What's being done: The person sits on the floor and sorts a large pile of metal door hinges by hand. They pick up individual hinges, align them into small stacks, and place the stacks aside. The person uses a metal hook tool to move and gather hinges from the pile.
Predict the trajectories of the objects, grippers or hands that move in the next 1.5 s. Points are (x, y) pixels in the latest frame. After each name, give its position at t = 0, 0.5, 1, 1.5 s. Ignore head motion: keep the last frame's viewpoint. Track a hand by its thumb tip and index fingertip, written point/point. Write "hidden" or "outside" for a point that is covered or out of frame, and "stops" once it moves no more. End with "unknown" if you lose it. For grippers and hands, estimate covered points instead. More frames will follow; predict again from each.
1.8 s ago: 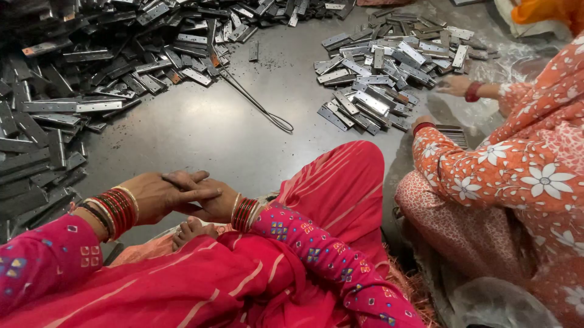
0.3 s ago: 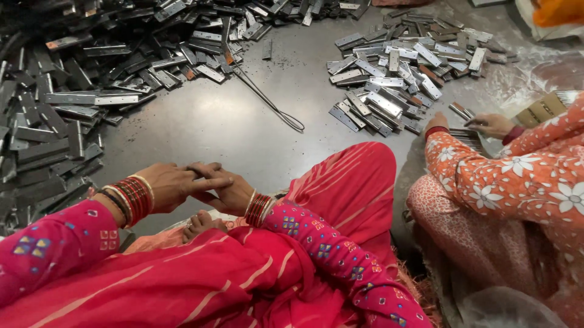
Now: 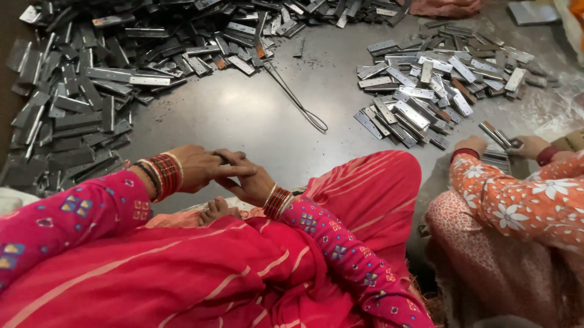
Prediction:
long metal wire hook tool: (297, 98) (297, 98) (297, 98) (281, 90)
left hand: (206, 172)/(258, 170) (195, 185)/(241, 166) (192, 215)/(212, 194) (217, 224)/(225, 206)
right hand: (219, 180)/(217, 152) (218, 182)/(220, 150) (270, 130)/(281, 111) (303, 123)/(310, 123)

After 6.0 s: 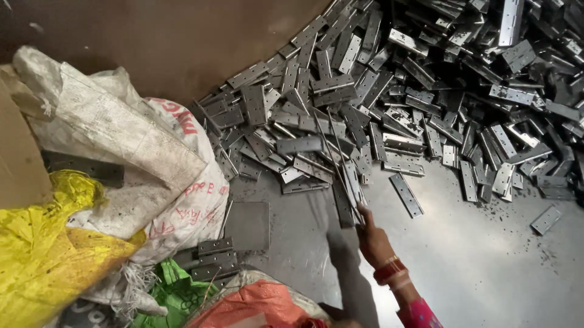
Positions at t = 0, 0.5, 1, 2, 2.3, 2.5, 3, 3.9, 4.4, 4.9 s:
long metal wire hook tool: (339, 169) (298, 122) (320, 203) (422, 238) stops
large bunch of steel hinges: hidden hidden hidden (330, 233) (330, 246) (336, 248) (346, 261) (339, 283) (328, 278) (329, 279)
right hand: (358, 228)/(361, 206) (311, 177)/(314, 158) (348, 266)/(348, 242) (356, 251)/(369, 228) (351, 246)/(354, 240) (352, 259)/(355, 252) (364, 278)/(362, 272) (345, 276)/(337, 272) (326, 272)/(323, 271) (327, 271)/(320, 270)

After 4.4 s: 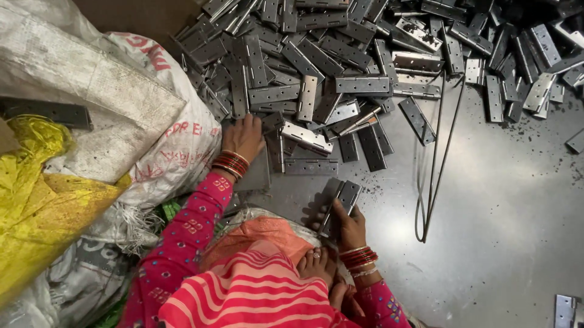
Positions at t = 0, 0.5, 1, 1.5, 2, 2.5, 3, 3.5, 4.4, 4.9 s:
large bunch of steel hinges: (339, 208) (340, 209) (341, 210) (340, 211) (343, 198) (351, 168) (358, 139) (351, 146) (353, 160) (359, 179)
left hand: (262, 138)/(254, 124) (308, 147)/(313, 141) (310, 181)/(314, 166) (316, 208)/(311, 185) (313, 200)/(314, 176) (342, 101)/(327, 85) (355, 141)/(326, 110) (350, 146)/(339, 135) (352, 168)/(344, 149) (360, 184)/(352, 158)
right hand: (337, 203)/(334, 202) (338, 201)/(331, 201) (339, 202)/(332, 202) (337, 204)/(337, 201) (338, 196)/(341, 190) (381, 129)/(396, 136) (368, 131)/(377, 138) (363, 140)/(370, 145) (358, 155)/(364, 152) (369, 171)/(375, 162)

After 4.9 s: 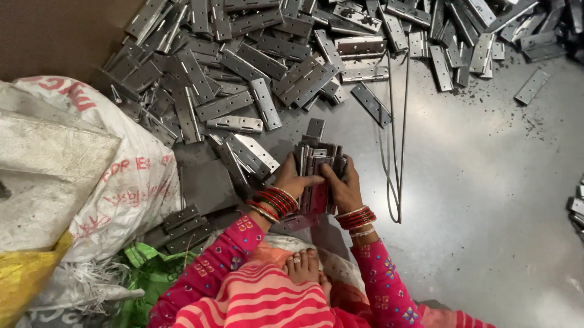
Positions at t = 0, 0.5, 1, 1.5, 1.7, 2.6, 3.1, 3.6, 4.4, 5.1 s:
large bunch of steel hinges: (318, 175) (351, 234) (367, 202) (363, 217) (368, 205) (375, 191) (397, 209) (381, 192) (381, 186) (389, 179)
single dark steel hinge: (313, 135) (304, 144) stops
left hand: (321, 179)/(308, 155) (352, 230)/(356, 196) (358, 216)/(349, 185) (356, 222)/(361, 188) (358, 211)/(360, 181) (365, 203)/(368, 177) (385, 221)/(392, 168) (377, 207)/(377, 181) (375, 202)/(374, 178) (379, 202)/(374, 173)
right hand: (325, 166)/(330, 155) (338, 236)/(362, 194) (358, 212)/(364, 199) (358, 221)/(372, 192) (360, 211)/(370, 194) (367, 206)/(379, 186) (381, 219)/(400, 186) (385, 203)/(399, 183) (383, 198)/(392, 181) (377, 196)/(381, 183)

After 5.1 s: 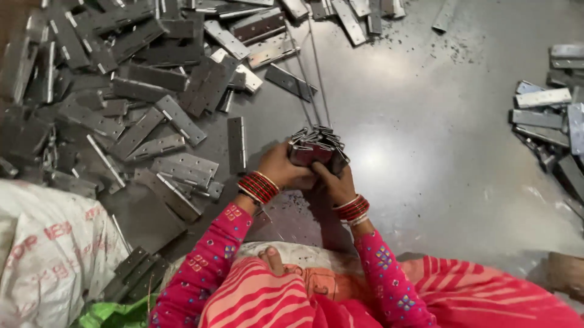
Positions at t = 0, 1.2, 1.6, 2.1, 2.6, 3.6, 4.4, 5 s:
large bunch of steel hinges: (317, 150) (518, 201) stops
small bunch of steel hinges: hidden hidden hidden (175, 179) (188, 163) (213, 177) (212, 165) (247, 166)
left hand: (313, 176)/(302, 149) (277, 206)/(272, 185) (251, 222)/(249, 208) (156, 180)/(132, 181) (192, 170)/(167, 154) (216, 177)/(202, 164) (216, 176)/(204, 158) (243, 176)/(231, 154)
right hand: (313, 169)/(314, 156) (427, 144)/(429, 140) (331, 152)/(333, 145) (206, 177)/(214, 151) (184, 154)/(203, 149) (207, 171)/(215, 152) (220, 174)/(218, 160) (249, 172)/(248, 168)

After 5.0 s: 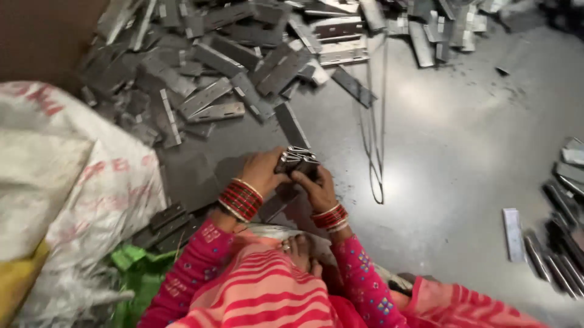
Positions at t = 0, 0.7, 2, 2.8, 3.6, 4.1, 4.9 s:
small bunch of steel hinges: (297, 162) (534, 205) hidden hidden hidden hidden hidden
loose bunch of steel hinges: hidden hidden (207, 92) (221, 95) (265, 65) (267, 59) (255, 92)
single dark steel hinge: (291, 126) (291, 126) (270, 117) hidden hidden hidden hidden
left hand: (293, 172)/(286, 148) (298, 206)/(294, 185) (205, 104)/(191, 83) (223, 97)/(213, 97) (263, 62)/(251, 43) (264, 79)/(236, 57) (254, 102)/(232, 90)
right hand: (298, 169)/(296, 165) (565, 209)/(547, 210) (264, 125)/(277, 112) (231, 100)/(244, 94) (264, 65)/(278, 68) (268, 67)/(296, 68) (265, 92)/(274, 91)

